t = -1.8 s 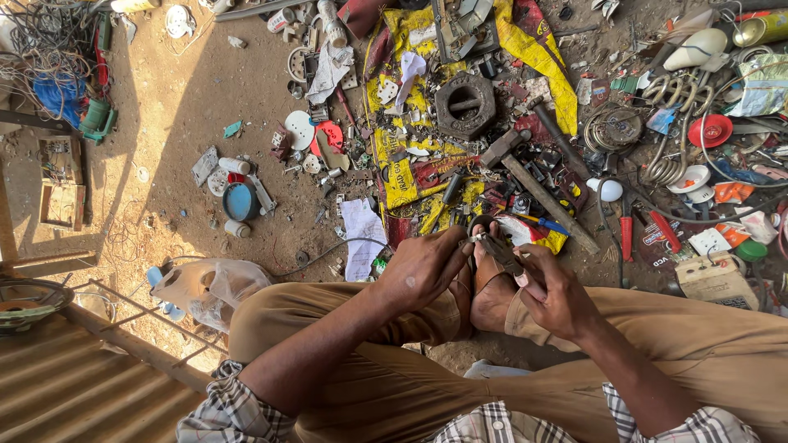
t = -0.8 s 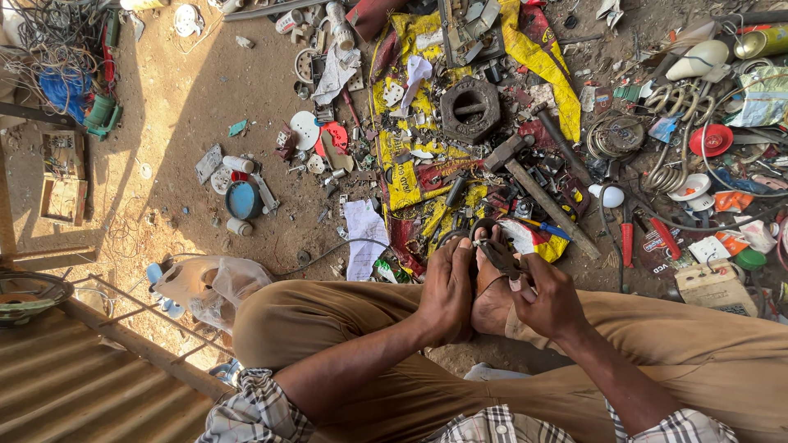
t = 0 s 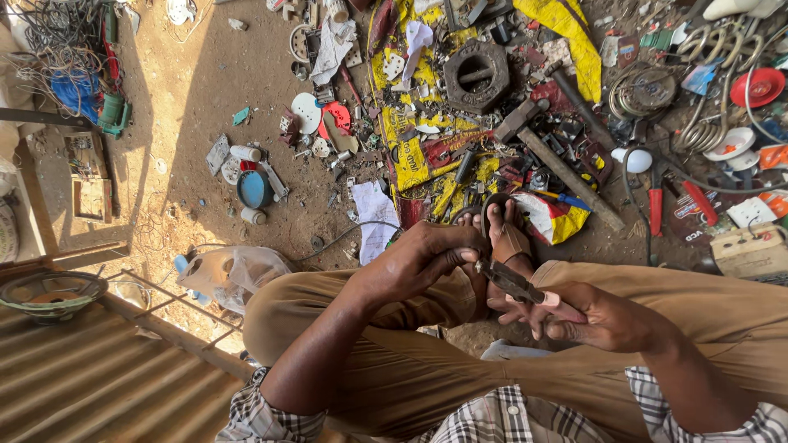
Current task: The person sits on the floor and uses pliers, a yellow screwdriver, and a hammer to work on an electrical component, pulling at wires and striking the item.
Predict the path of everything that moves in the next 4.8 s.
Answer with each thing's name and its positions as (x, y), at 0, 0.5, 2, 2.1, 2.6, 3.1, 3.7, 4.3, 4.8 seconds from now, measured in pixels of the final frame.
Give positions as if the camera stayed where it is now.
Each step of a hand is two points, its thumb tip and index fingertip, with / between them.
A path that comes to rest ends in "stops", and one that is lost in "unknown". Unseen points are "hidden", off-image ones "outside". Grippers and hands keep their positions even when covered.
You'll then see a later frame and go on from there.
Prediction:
pink-handled pliers: (527, 292) (525, 299) (526, 293) (526, 295) (526, 299) (521, 286) (521, 272) (530, 269) (536, 267)
small electrical part with metal contact: (475, 260) (469, 270) (471, 268) (473, 268) (474, 275) (471, 268) (471, 264) (479, 264) (492, 240)
left hand: (476, 257)/(477, 251) (463, 274)/(467, 265) (465, 266)/(471, 256) (465, 268)/(470, 257) (465, 273)/(468, 263) (474, 266)/(455, 260) (478, 255)/(463, 257) (487, 256)/(475, 256) (491, 237)/(477, 239)
right hand: (552, 331)/(527, 310) (550, 333)/(517, 312) (548, 325)/(523, 313) (548, 326)/(525, 315) (537, 326)/(539, 321) (537, 317)/(532, 305) (537, 295)/(534, 277) (554, 290)/(549, 270) (531, 297)/(537, 286)

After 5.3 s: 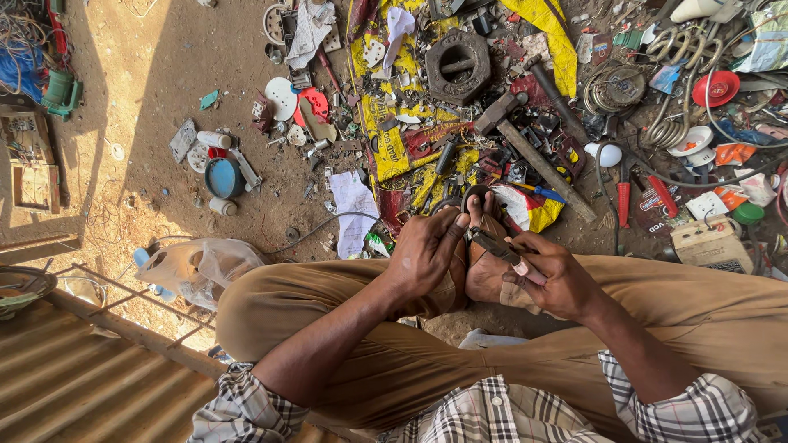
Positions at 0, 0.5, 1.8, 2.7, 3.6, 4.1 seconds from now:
pink-handled pliers: (507, 255) (503, 241) (548, 229) stops
small electrical part with metal contact: (467, 230) (461, 223) (482, 236) (479, 234) hidden hidden
left hand: (466, 220)/(456, 231) (459, 212)/(451, 229) (482, 244)/(487, 231) (486, 250)/(481, 234) (357, 216)/(352, 198) (355, 205)/(345, 185)
right hand: (506, 280)/(506, 264) (512, 264)/(505, 243) (502, 245)/(502, 234) (500, 252)/(494, 234) outside unknown

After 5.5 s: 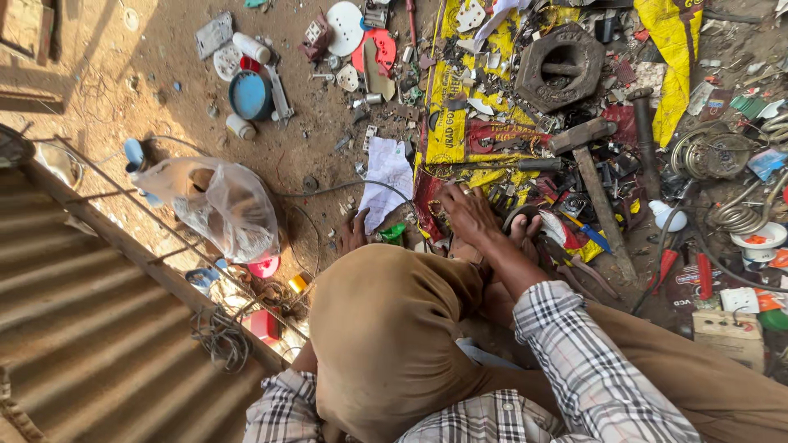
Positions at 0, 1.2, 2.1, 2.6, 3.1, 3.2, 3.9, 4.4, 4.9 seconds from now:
yellow screwdriver with blue handle: (579, 225) hidden hidden (574, 227) (609, 268) (602, 271) (588, 287) (591, 284) (595, 288)
dark electrical switch block: hidden (575, 265) (539, 224) (556, 238) (541, 209) (535, 206) (540, 215) (544, 224) (541, 228)
left hand: (378, 236)/(367, 203) (569, 284)/(564, 257) (525, 222)/(555, 226) (543, 239)/(575, 236) (532, 212)/(564, 190) (527, 202)/(561, 184) (534, 211)/(565, 189) (539, 222)/(567, 202) (535, 230)/(563, 210)
right hand: (451, 208)/(431, 187) (579, 270)/(579, 243) (587, 244)/(585, 234) (588, 239)/(597, 228) (627, 296)/(631, 270) (620, 301)/(621, 278) (619, 312)/(600, 281) (617, 308)/(603, 281) (619, 315)/(610, 285)

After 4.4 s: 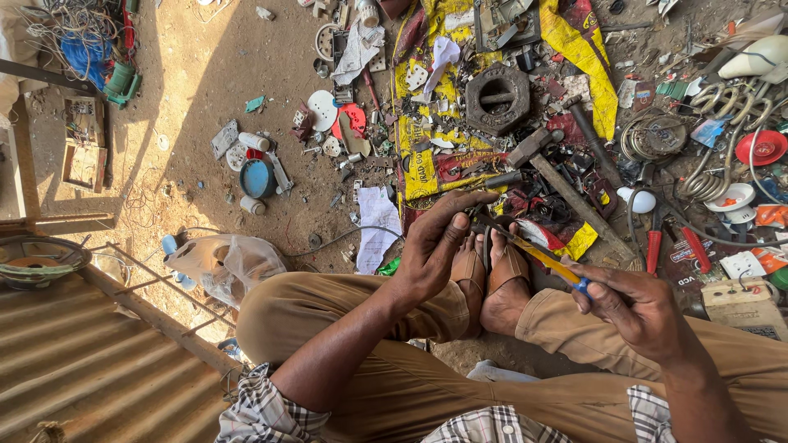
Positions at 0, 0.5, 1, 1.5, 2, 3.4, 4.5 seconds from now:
yellow screwdriver with blue handle: (566, 274) (569, 276) (567, 281) (568, 283) (563, 283) (553, 295) (563, 301)
dark electrical switch block: (474, 218) (476, 223) (477, 228) (472, 228) (473, 229) (471, 233) (478, 235)
left hand: (466, 216)/(491, 197) (469, 225)/(492, 205) (470, 233)/(490, 211) (464, 232)/(484, 213) (465, 232)/(482, 215) (464, 234)/(481, 221) (473, 237)/(489, 223)
right hand: (593, 291)/(575, 269) (595, 296)/(580, 271) (594, 299)/(577, 279) (579, 301)/(577, 279) (577, 301)/(569, 280) (563, 316)/(552, 293) (584, 307)/(552, 310)

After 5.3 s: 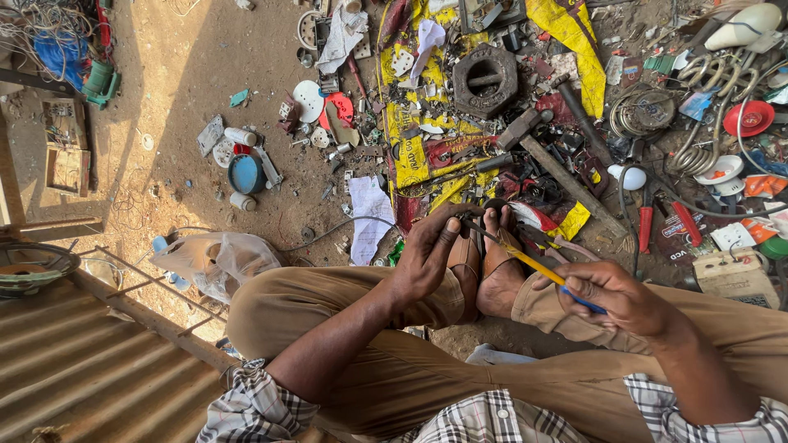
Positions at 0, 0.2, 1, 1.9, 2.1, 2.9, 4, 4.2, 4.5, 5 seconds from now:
yellow screwdriver with blue handle: (552, 276) (558, 271) (561, 270) (548, 264) (551, 273) (551, 280) (538, 288) (538, 288) (535, 287) (520, 292)
dark electrical switch block: (464, 221) (468, 219) (468, 219) (461, 222) (465, 226) (445, 216) (439, 227) (445, 227) (455, 230) (450, 235)
left hand: (459, 222)/(477, 211) (459, 219)/(481, 213) (460, 218)/(480, 210) (453, 220)/(470, 212) (458, 222)/(476, 213) (431, 198)/(462, 202) (425, 197)/(453, 229) (441, 209)/(454, 225) (459, 211)/(464, 227) (456, 217)/(459, 236)
right hand: (572, 283)/(543, 287) (576, 283)/(555, 275) (580, 284)/(565, 267) (563, 285)/(553, 257) (562, 288)/(551, 273) (568, 303)/(556, 277) (557, 305)/(541, 280) (554, 304)/(540, 278) (544, 305)/(534, 278) (532, 307)/(516, 288)

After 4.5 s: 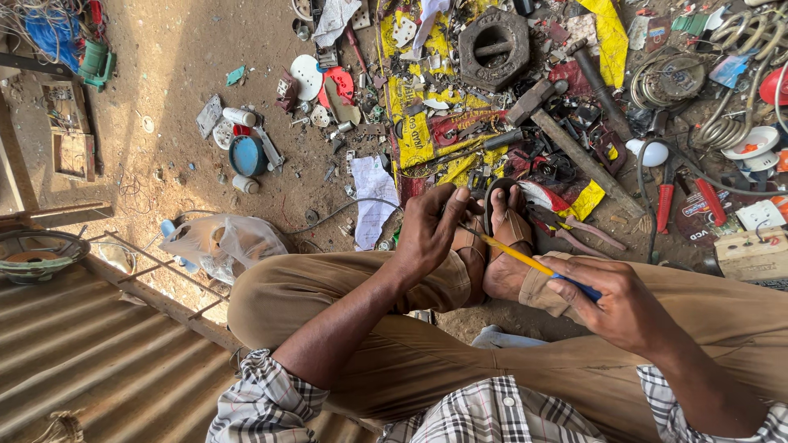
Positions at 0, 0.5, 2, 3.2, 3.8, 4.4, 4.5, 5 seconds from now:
yellow screwdriver with blue handle: (544, 269) (529, 275) (522, 278) (589, 235) (560, 246) (579, 237) (582, 236) (591, 237)
dark electrical switch block: (461, 212) (456, 217) (450, 231) (492, 222) (511, 258) (525, 260) stops
left hand: (465, 191)/(470, 209) (462, 198)/(465, 217) (459, 206)/(459, 232) (497, 230)/(506, 196) (522, 264)/(528, 237) (519, 251)/(529, 258) (520, 253)/(532, 257) (528, 277)/(540, 243)
right hand: (553, 289)/(543, 261) (541, 290)/(524, 270) (532, 294)/(520, 270) (560, 255)/(561, 238) (532, 266)/(530, 252) (546, 259)/(544, 248) (550, 259)/(546, 249) (555, 260)/(556, 249)

